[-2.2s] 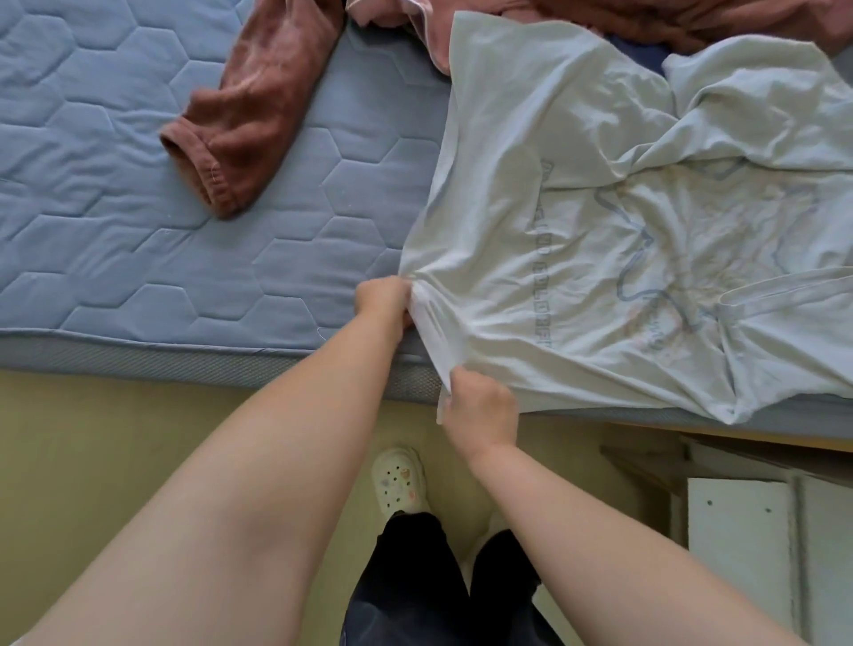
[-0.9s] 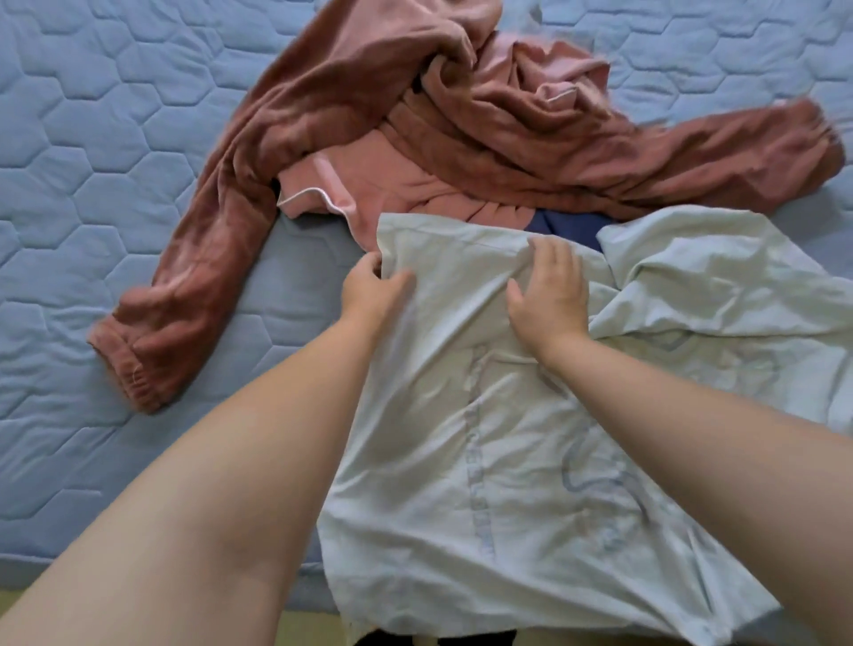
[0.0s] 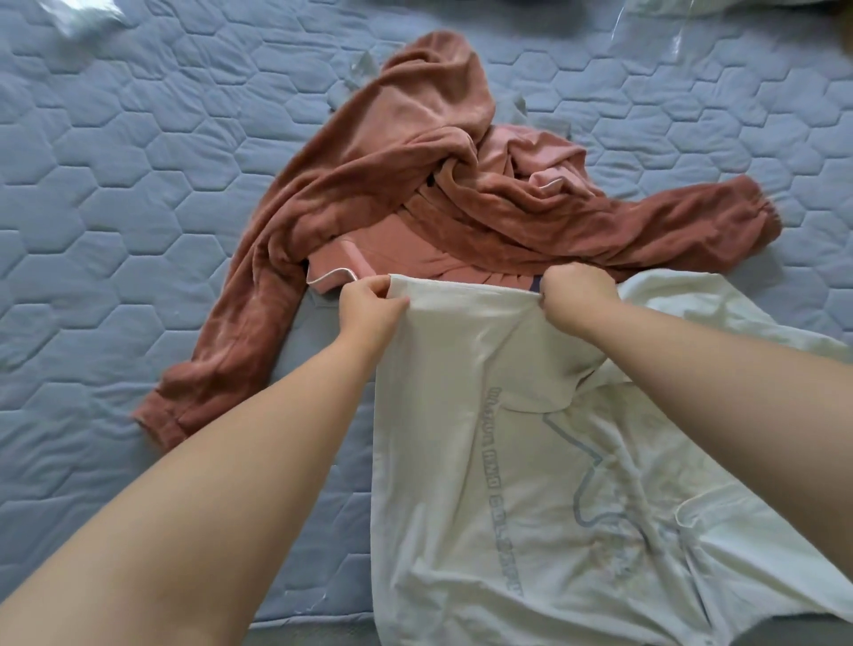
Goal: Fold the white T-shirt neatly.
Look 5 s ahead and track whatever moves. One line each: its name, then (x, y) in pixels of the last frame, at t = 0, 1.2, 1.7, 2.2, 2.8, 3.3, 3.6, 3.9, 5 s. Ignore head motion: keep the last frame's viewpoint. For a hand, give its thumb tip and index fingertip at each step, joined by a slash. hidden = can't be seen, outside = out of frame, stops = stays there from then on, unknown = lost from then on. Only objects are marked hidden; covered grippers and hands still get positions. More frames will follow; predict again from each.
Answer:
white printed T-shirt: (586, 466) (634, 437) (641, 463) (596, 435) (619, 452) (622, 459) (630, 474) (612, 460) (652, 460)
left hand: (403, 302)/(415, 290) (619, 292)/(627, 285) (656, 407)/(656, 405) (658, 393)/(650, 386) (671, 434)/(650, 410) (681, 442)/(675, 433) (641, 429)/(650, 435) (568, 356)/(541, 374) (669, 341)/(679, 335)
right hand: (555, 289)/(549, 285) (742, 284)/(737, 277) (797, 366)/(780, 354) (718, 385)/(727, 363) (812, 434)/(800, 417) (819, 408)/(822, 417) (811, 404)/(818, 389) (769, 337)/(767, 354) (798, 319)/(764, 324)

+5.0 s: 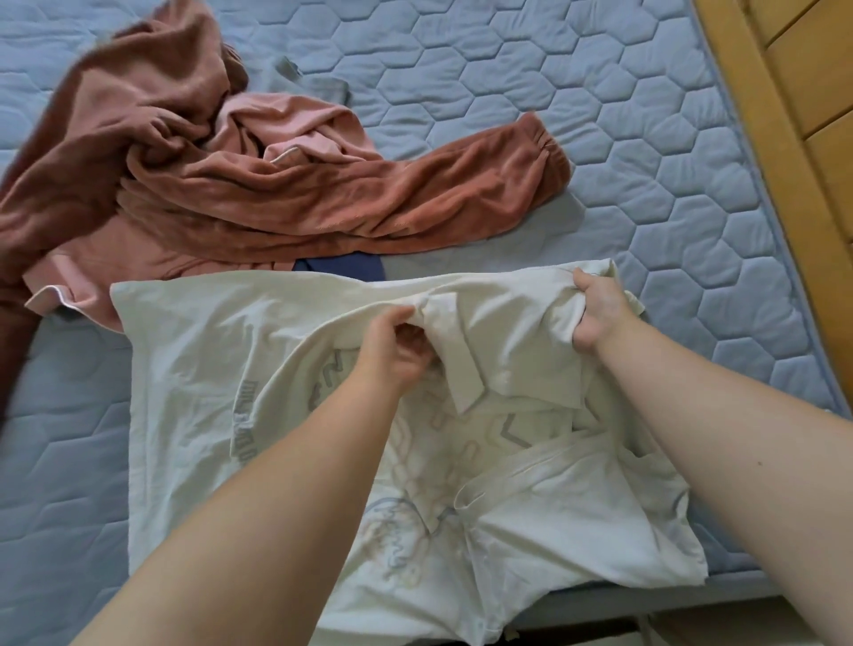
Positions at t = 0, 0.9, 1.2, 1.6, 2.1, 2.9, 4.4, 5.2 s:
white printed T-shirt: (411, 446) (403, 442) (402, 455) (372, 448) (365, 452) (370, 450) (386, 459) (392, 450)
left hand: (420, 314)/(427, 306) (465, 345)/(466, 346) (471, 365)/(476, 376) (469, 416)/(437, 363) (425, 441)/(420, 444) (276, 324)/(284, 308) (377, 405)/(387, 385) (410, 343)/(412, 355)
right hand: (568, 269)/(536, 279) (533, 330)/(520, 334) (542, 324)/(533, 335) (560, 364)/(577, 356) (601, 412)/(599, 396) (403, 315)/(400, 295) (453, 432)/(455, 435) (451, 376)/(463, 396)

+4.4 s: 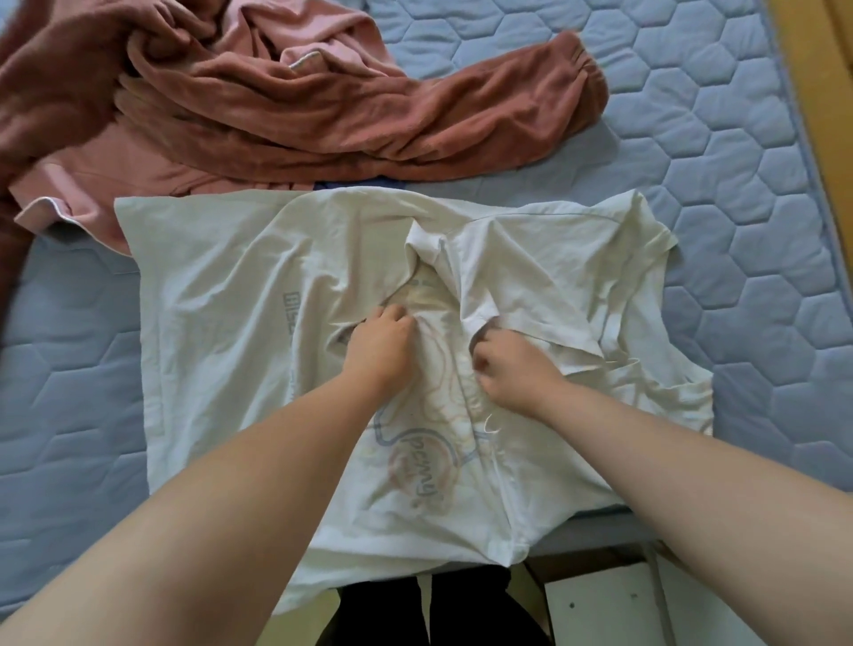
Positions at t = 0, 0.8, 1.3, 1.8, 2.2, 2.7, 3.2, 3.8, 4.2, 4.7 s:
white printed T-shirt: (413, 393) (422, 381) (420, 397) (406, 373) (395, 376) (417, 386) (496, 403) (499, 405) (487, 407) (565, 394)
left hand: (404, 338)/(412, 320) (439, 274)/(443, 285) (454, 347)/(453, 347) (460, 323)/(452, 334) (445, 381)/(448, 370) (563, 377)/(573, 349) (624, 308)/(625, 313) (664, 282)/(653, 284) (651, 285)/(657, 287) (708, 233)/(721, 236)
right hand: (482, 366)/(483, 370) (483, 307)/(498, 325) (515, 321)/(504, 327) (609, 336)/(596, 322) (595, 370)/(593, 362) (680, 380)/(683, 381) (653, 376)/(652, 378) (689, 396)/(693, 406) (671, 385)/(682, 388) outside

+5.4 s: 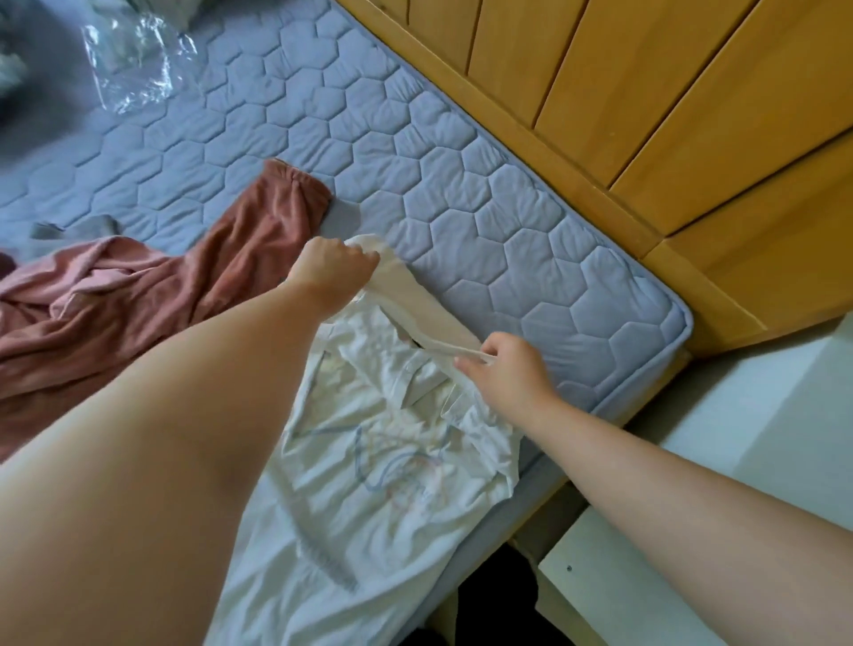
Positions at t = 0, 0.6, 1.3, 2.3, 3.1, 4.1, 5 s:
white printed T-shirt: (360, 459) (289, 460) (302, 466) (299, 485) (304, 478) (321, 473) (313, 458)
left hand: (346, 261)/(360, 259) (366, 473)/(365, 478) (437, 546)/(455, 520) (445, 558)/(455, 543) (445, 541)/(446, 532) (292, 355)/(279, 335) (278, 344)/(287, 321)
right hand: (453, 354)/(484, 367) (498, 468)/(485, 418) (533, 459)/(527, 451) (536, 474)/(517, 480) (530, 491)/(508, 482) (358, 297)/(334, 261) (344, 286)/(365, 277)

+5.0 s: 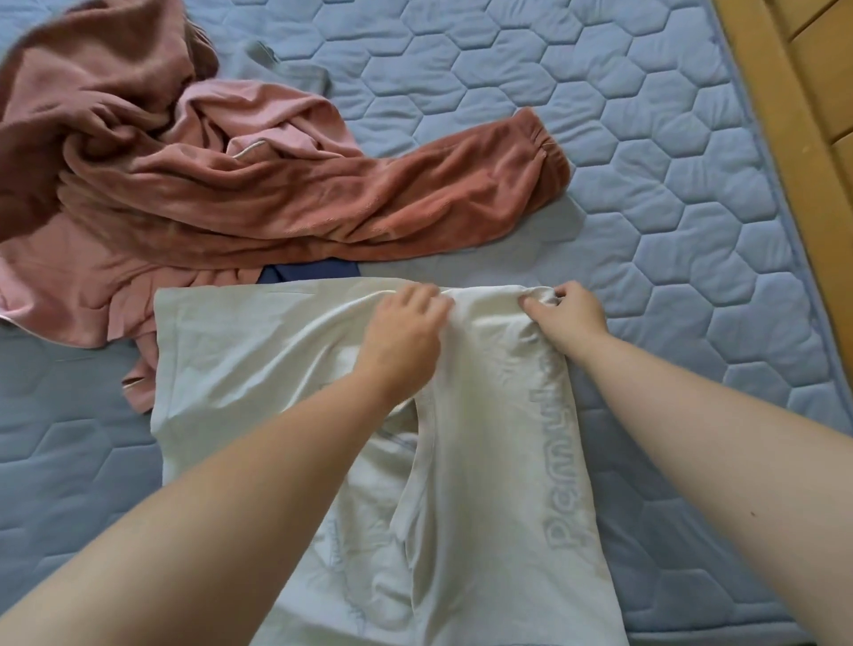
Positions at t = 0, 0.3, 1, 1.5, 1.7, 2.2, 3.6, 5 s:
white printed T-shirt: (386, 459) (388, 474) (443, 492) (543, 505) (512, 515) (404, 500) (395, 500) (373, 467)
left hand: (429, 325)/(447, 300) (440, 351)/(437, 305) (546, 397)/(571, 389) (629, 330)/(630, 338) (589, 337)/(581, 343) (274, 470)/(297, 452) (302, 350)/(286, 351) (265, 312)/(240, 319)
right hand: (522, 298)/(546, 299) (533, 293)/(541, 316) (557, 542)/(571, 528) (713, 518)/(711, 512) (618, 563)/(623, 533) outside/(366, 621) (383, 310)/(391, 312) (394, 275)/(389, 273)

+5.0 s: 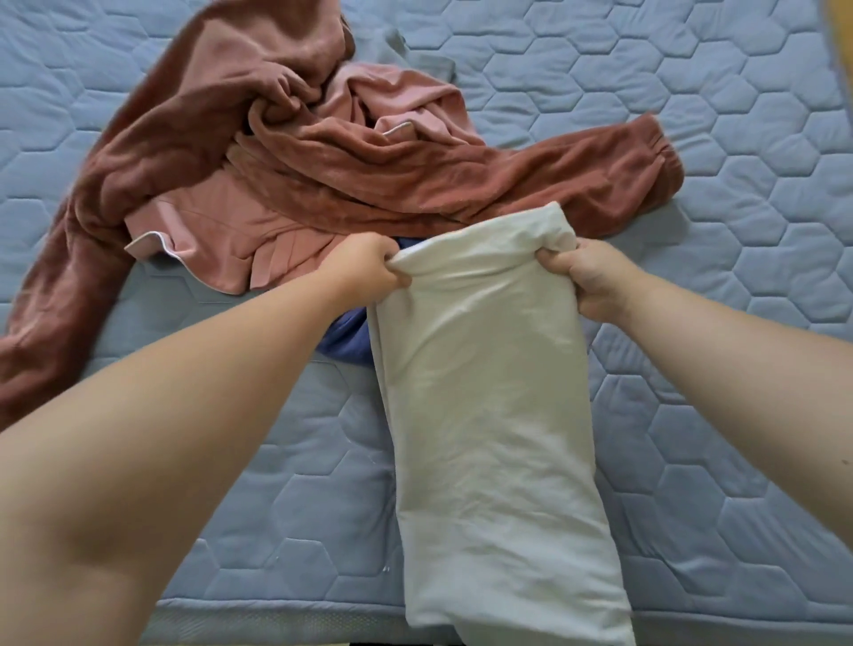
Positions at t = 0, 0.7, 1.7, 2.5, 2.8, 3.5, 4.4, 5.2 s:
white printed T-shirt: (493, 426) (490, 393) (496, 434) (495, 437) (500, 425) (505, 443) (500, 440) (492, 451)
left hand: (402, 277)/(387, 279) (444, 486)/(454, 437) (472, 570)/(474, 561) (454, 543)/(444, 528) (442, 570)/(427, 547) (447, 599)/(423, 559) (449, 603)/(461, 607) (484, 573)/(488, 512)
right hand: (528, 255)/(524, 252) (522, 480)/(518, 431) (536, 492)/(520, 490) (613, 547)/(608, 538) (594, 560)/(609, 522) (638, 589)/(638, 544) (591, 599)/(566, 579) (534, 545)/(533, 494)

